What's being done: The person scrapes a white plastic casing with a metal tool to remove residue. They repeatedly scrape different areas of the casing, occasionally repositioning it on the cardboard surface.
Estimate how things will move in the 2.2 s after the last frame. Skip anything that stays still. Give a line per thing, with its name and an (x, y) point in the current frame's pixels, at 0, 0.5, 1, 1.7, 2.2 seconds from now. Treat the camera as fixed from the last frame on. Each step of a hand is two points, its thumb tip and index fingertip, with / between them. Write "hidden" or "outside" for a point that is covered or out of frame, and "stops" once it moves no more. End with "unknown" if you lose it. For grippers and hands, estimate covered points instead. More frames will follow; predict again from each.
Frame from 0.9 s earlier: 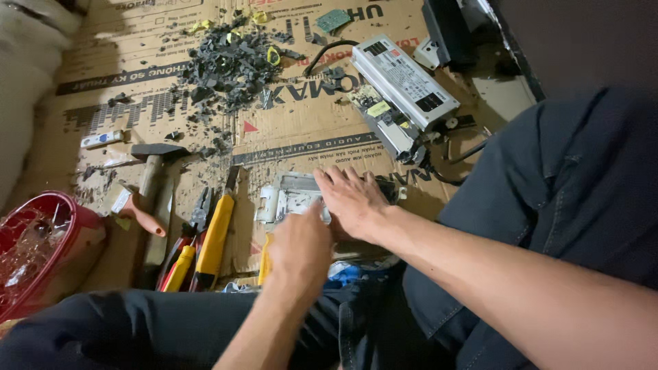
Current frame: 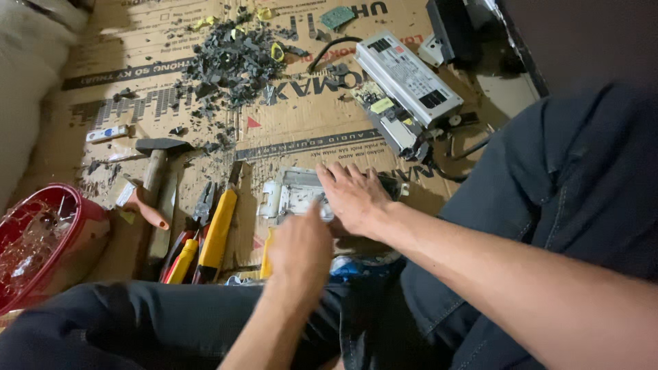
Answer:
metal scraping tool: (318, 203) (291, 197) (287, 193) (312, 201) (309, 199)
left hand: (319, 233)/(325, 216) (293, 228)/(296, 209) (290, 222)/(289, 198) (313, 227)/(320, 211) (316, 232)/(318, 219)

